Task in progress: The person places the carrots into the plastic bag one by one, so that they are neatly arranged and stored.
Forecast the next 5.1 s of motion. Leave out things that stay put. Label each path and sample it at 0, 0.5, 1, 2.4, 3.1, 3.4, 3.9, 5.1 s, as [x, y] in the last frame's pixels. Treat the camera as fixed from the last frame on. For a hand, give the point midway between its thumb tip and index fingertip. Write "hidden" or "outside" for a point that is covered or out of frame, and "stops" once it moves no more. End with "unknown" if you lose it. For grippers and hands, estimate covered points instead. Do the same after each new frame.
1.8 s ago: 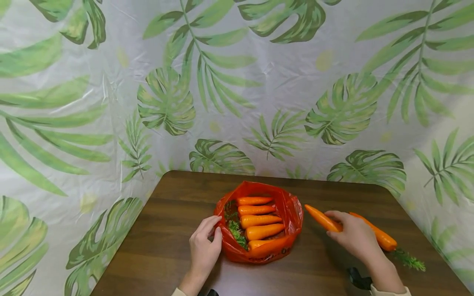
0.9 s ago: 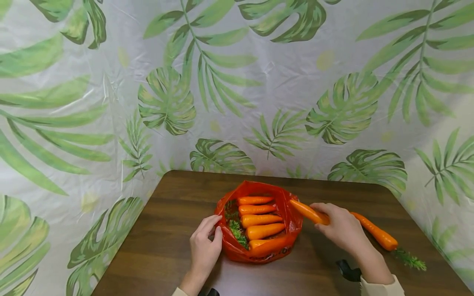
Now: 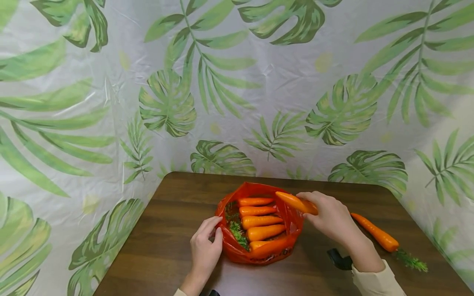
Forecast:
orange carrot with green top: [296, 203] [281, 194] [264, 189] [250, 208] [251, 212] [253, 211] [255, 211] [259, 211]
right hand: [300, 206] [286, 197] [269, 190] [255, 208] [256, 211] [259, 210] [261, 210] [276, 200]

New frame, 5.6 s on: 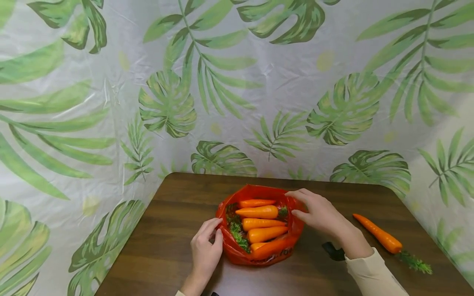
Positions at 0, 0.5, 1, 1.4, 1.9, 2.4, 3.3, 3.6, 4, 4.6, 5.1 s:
orange carrot with green top: [380, 234] [380, 234] [380, 234] [380, 234] [380, 234] [376, 230] [369, 233] [366, 232] [361, 227] [345, 219] [335, 214]
right hand: [291, 203] [305, 208] [324, 213] [337, 215] [358, 219] [376, 225] [366, 230] [364, 229] [360, 226] [349, 223] [341, 220]

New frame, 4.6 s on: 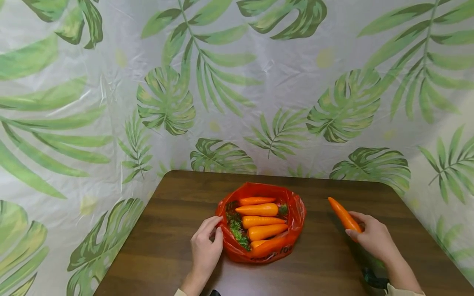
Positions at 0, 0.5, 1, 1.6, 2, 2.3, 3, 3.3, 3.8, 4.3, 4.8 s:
orange carrot with green top: [347, 218] [337, 212] [325, 204] [308, 196] [299, 194] [295, 192] [274, 200] [263, 206] [256, 215] [257, 218] [259, 221]
right hand: [349, 221] [341, 217] [326, 206] [310, 200] [301, 197] [297, 196] [275, 201] [267, 209] [264, 216] [267, 218] [270, 220]

